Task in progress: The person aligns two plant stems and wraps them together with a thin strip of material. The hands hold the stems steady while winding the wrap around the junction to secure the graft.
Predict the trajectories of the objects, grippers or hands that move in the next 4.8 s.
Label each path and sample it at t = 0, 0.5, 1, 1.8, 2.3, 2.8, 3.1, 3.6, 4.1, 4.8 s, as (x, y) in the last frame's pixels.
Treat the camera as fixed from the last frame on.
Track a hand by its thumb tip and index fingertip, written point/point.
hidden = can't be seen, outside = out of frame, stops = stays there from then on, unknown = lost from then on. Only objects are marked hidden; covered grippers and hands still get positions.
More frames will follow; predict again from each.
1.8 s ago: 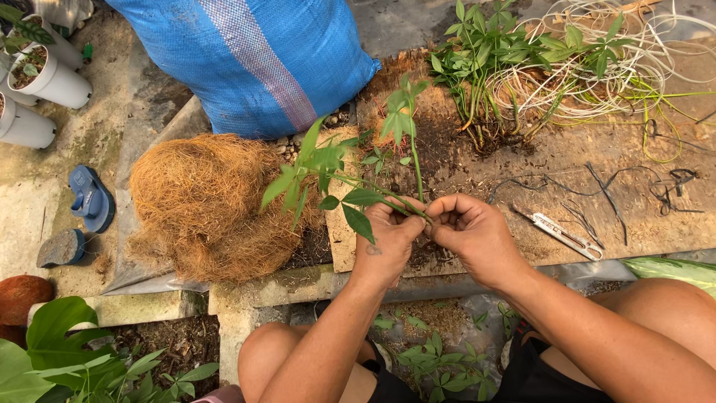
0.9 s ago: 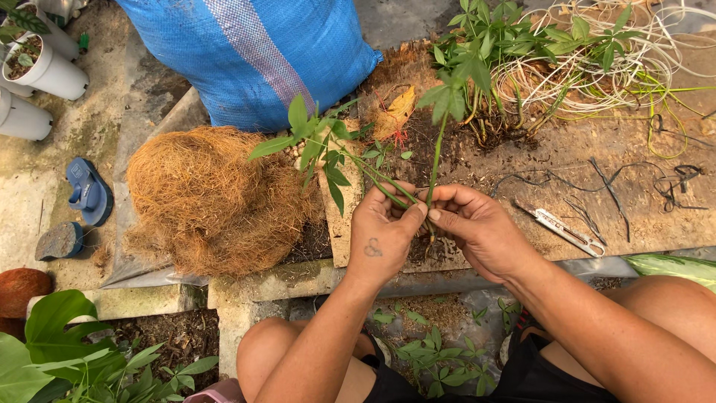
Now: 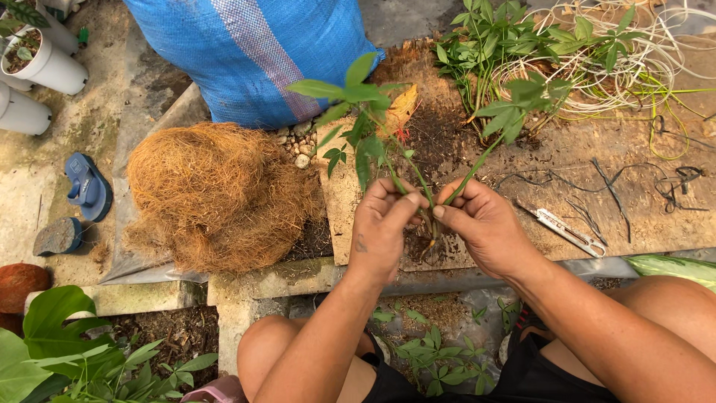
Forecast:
left hand: (415, 196)/(412, 191) (380, 180)/(386, 175) (413, 206)/(391, 148) (437, 212)/(436, 205) (436, 217)/(432, 204) (420, 202)/(421, 197) (421, 211)/(423, 202) (426, 216)/(428, 199) (432, 220)/(428, 205) (431, 216)/(429, 207)
right hand: (440, 211)/(439, 202) (442, 212)/(442, 199) (442, 207)/(444, 197) (449, 201)/(454, 186) (446, 214)/(447, 196) (450, 212)/(443, 192) (451, 220)/(447, 201) (450, 224)/(450, 199) (445, 223)/(450, 201) (447, 223)/(447, 208)

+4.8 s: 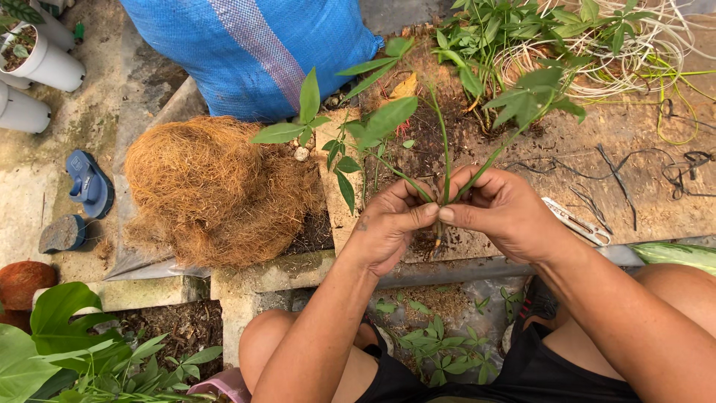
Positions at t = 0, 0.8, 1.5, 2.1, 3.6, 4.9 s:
bunch of leafy green seedlings: (443, 195) (443, 189) (446, 188) (448, 185) (445, 185) (430, 187)
left hand: (432, 208)/(430, 198) (434, 201)/(429, 190) (443, 210)/(438, 187) (442, 212)/(434, 182) (436, 189)/(435, 166) (423, 200)/(418, 184)
right hand: (448, 215)/(448, 199) (447, 201)/(448, 176) (447, 202)/(446, 176) (451, 192)/(452, 179) (450, 190)/(460, 160) (445, 207)/(441, 192)

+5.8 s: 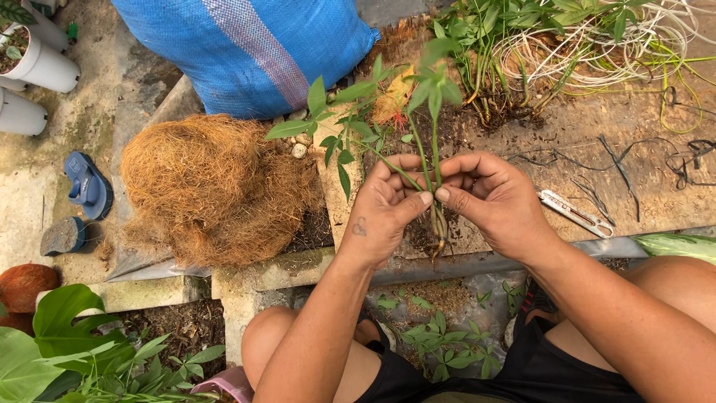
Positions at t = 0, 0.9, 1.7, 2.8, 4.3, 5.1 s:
bunch of leafy green seedlings: (433, 184) (431, 179) (441, 174) (440, 172) (458, 174) (449, 177)
left hand: (429, 197)/(420, 161) (424, 190)/(425, 171) (442, 206)/(438, 184) (436, 199)/(400, 148) (443, 198)/(413, 156) (434, 183)/(373, 130)
right hand: (445, 194)/(443, 172) (455, 169)/(463, 162) (455, 179)/(456, 171) (457, 176)/(454, 177) stops

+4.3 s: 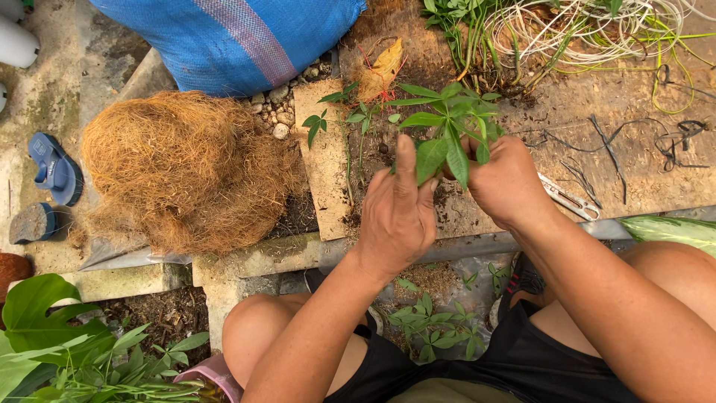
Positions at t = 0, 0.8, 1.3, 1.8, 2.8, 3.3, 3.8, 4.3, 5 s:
bunch of leafy green seedlings: (445, 157) (436, 160) (440, 160) (441, 164) (444, 159) (452, 166) (429, 163) (441, 172) (454, 182)
left hand: (430, 182)/(398, 139) (421, 167)/(356, 109) (428, 184)/(380, 109) (437, 181)/(366, 119) (416, 179)/(428, 169) (431, 189)/(437, 184) (377, 157)/(380, 151) (452, 199)/(447, 179) (454, 213)/(458, 201)
right hand: (441, 158)/(439, 159) (440, 158)/(438, 158) (444, 151)/(440, 156) (448, 145)/(442, 147) (455, 151)/(451, 136) (456, 151)/(448, 144) (449, 155)/(447, 140) (481, 128)/(475, 117) (482, 119)/(481, 117)

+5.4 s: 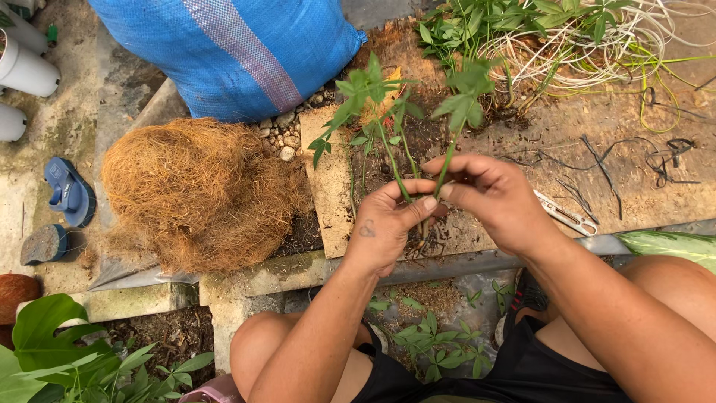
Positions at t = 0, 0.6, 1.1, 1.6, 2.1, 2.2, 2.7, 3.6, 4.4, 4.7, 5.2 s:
bunch of leafy green seedlings: (425, 188) (427, 179) (423, 181) (430, 176) (423, 185) (409, 193) (418, 180) (418, 182) (419, 182) (425, 179) (418, 182)
left hand: (434, 202)/(435, 188) (424, 192)/(417, 179) (413, 180)/(414, 173) (405, 177)/(403, 166) (370, 166)/(361, 152) (377, 167)/(373, 159) (410, 185)/(412, 166) (407, 182)/(401, 176) (411, 185)/(404, 174) (426, 194)/(416, 169) (415, 193)/(405, 181)
right hand: (448, 186)/(439, 169) (439, 179)/(439, 171) (429, 192)/(428, 173) (438, 187)/(439, 170) (431, 203)/(432, 186) (421, 213)/(421, 197) (431, 202)/(423, 184) (436, 185)/(441, 163) (439, 180)/(442, 166) (440, 182)/(444, 167) (430, 187)/(426, 178)

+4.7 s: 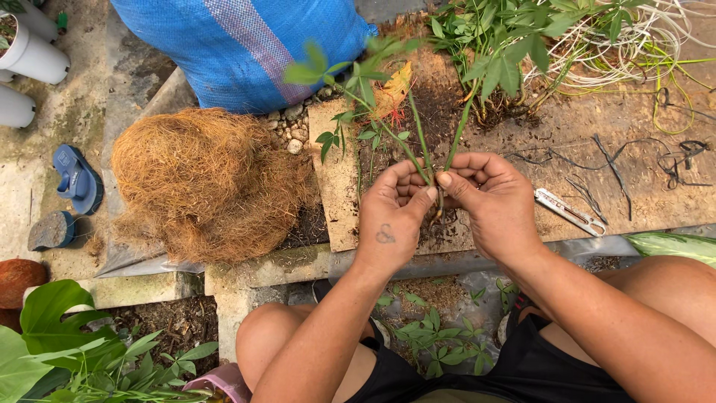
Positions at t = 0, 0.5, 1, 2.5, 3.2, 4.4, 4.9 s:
bunch of leafy green seedlings: (433, 175) (426, 178) (418, 177) (429, 172) (432, 173) (433, 178) (440, 176)
left hand: (434, 190)/(425, 165) (422, 189)/(413, 176) (410, 180)/(399, 167) (430, 197)/(413, 156) (430, 190)/(426, 186) (439, 201)/(435, 193) (441, 196)/(438, 194)
right hand: (448, 178)/(453, 163) (438, 183)/(434, 174) (438, 183)/(438, 181) (434, 184)/(428, 177) (441, 179)/(436, 177) (450, 175)/(454, 162) (445, 186)/(452, 181)

